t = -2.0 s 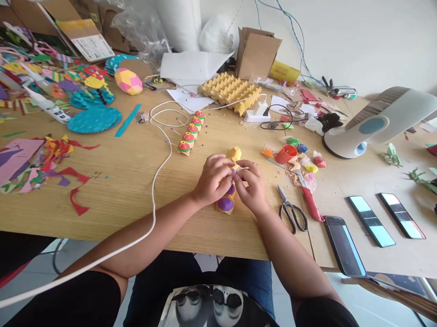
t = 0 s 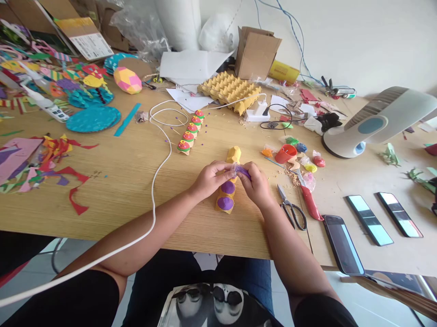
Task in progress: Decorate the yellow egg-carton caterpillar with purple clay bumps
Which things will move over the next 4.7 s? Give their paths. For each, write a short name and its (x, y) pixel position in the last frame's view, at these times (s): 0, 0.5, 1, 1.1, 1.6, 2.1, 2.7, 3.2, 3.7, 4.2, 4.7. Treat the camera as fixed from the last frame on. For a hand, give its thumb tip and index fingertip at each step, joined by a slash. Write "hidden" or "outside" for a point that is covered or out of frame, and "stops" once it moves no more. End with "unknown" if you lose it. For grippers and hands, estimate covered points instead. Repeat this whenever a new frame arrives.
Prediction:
purple clay in plastic bag: (242, 172) (243, 180) (240, 182) (238, 180) (249, 165) (240, 169) (239, 179) (238, 179) (247, 180) (256, 180) (266, 181)
small piece of purple clay: hidden hidden hidden hidden (218, 152) (220, 153) (226, 157) (221, 156) (227, 161) (236, 169) (232, 171)
left hand: (235, 173)/(238, 169) (240, 179)/(238, 179) (237, 181)/(232, 184) (235, 178)/(232, 181) (219, 157)/(220, 154) (232, 169)/(222, 154) (235, 173)/(228, 158) (234, 173)/(225, 158) (223, 164)/(230, 162) (226, 176)/(240, 173) (233, 174)/(238, 165)
right hand: (237, 173)/(239, 174) (248, 173)/(245, 177) (241, 173)/(238, 179) (241, 174)/(238, 178) (255, 164)/(253, 163) (236, 173)/(236, 160) (238, 171)/(237, 175) (237, 170)/(237, 175) (260, 166)/(258, 160) (236, 172)/(234, 168) (237, 171)/(236, 181)

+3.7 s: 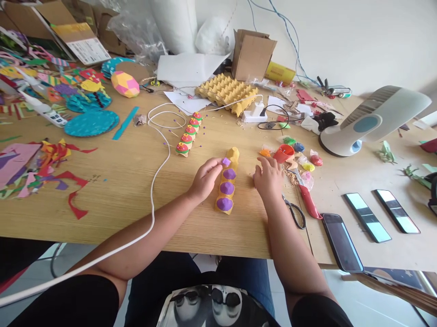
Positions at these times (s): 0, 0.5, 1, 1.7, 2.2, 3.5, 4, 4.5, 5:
yellow egg-carton caterpillar with purple bumps: (228, 181) (228, 181) (228, 181) (228, 181) (228, 181) (228, 181) (228, 181) (230, 187) (229, 190)
purple clay in plastic bag: (245, 180) (254, 180) (264, 180) stops
small piece of purple clay: (225, 162) (235, 170) (230, 172) (233, 174) (231, 172) (232, 173) (232, 164) (229, 165) (230, 170)
left hand: (221, 165)/(228, 163) (225, 177)/(239, 173) (232, 175)/(236, 166) (235, 178)/(239, 170) (232, 172)/(229, 172) (229, 170)/(224, 176) (220, 160)/(225, 155) (222, 161)/(222, 158) (228, 170)/(225, 166)
right hand: (258, 166)/(256, 160) (235, 173)/(232, 169) (236, 172)/(234, 182) (238, 170)/(239, 185) (234, 174)/(231, 176) (237, 169)/(237, 182) (242, 163)/(237, 167) (236, 166)/(233, 168) (235, 169)/(233, 172)

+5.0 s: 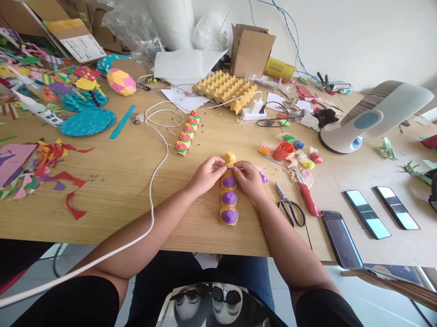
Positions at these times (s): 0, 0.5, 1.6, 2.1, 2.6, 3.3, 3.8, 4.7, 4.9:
yellow egg-carton caterpillar with purple bumps: (229, 188) (230, 189) (237, 188) (238, 188) (225, 187) (226, 190) (227, 192) (230, 194) (226, 194)
left hand: (227, 168)/(224, 165) (228, 168)/(224, 167) (227, 167)/(221, 163) (227, 163)/(234, 171) stops
right hand: (234, 167)/(232, 170) (233, 168)/(234, 170) (243, 166)/(245, 163) (244, 166)/(247, 164) (237, 168)/(240, 167) (238, 168)/(239, 166) (237, 169)/(236, 162) stops

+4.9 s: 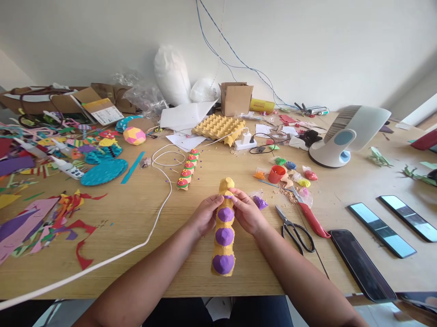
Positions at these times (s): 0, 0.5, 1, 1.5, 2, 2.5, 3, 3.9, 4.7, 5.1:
left hand: (224, 196)/(228, 198) (227, 199)/(226, 203) (225, 196)/(229, 199) (228, 199)/(227, 204) (226, 197)/(225, 204) (227, 198)/(228, 202) (228, 199)/(227, 203) (229, 203)/(227, 204) (225, 199)/(228, 202) (223, 198)/(228, 201)

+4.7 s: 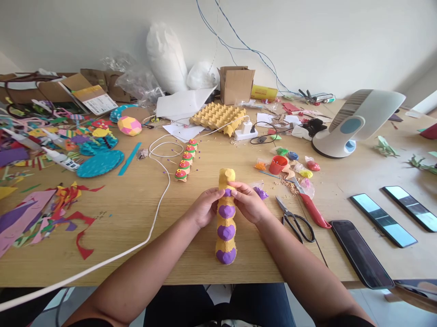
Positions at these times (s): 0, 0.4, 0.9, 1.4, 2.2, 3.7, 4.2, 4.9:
left hand: (225, 190)/(228, 193) (223, 189)/(228, 192) (220, 182)/(228, 190) (225, 189)/(230, 193) stops

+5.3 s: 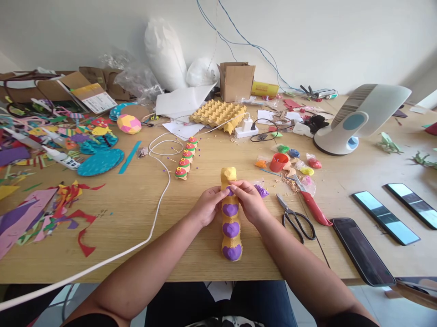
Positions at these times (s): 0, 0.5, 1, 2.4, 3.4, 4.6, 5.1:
right hand: (231, 185)/(232, 186) (232, 185)/(226, 185) (233, 183)/(233, 185) (235, 187)/(238, 187) (234, 188)/(235, 183) (236, 183)/(236, 183) (234, 187)/(241, 188)

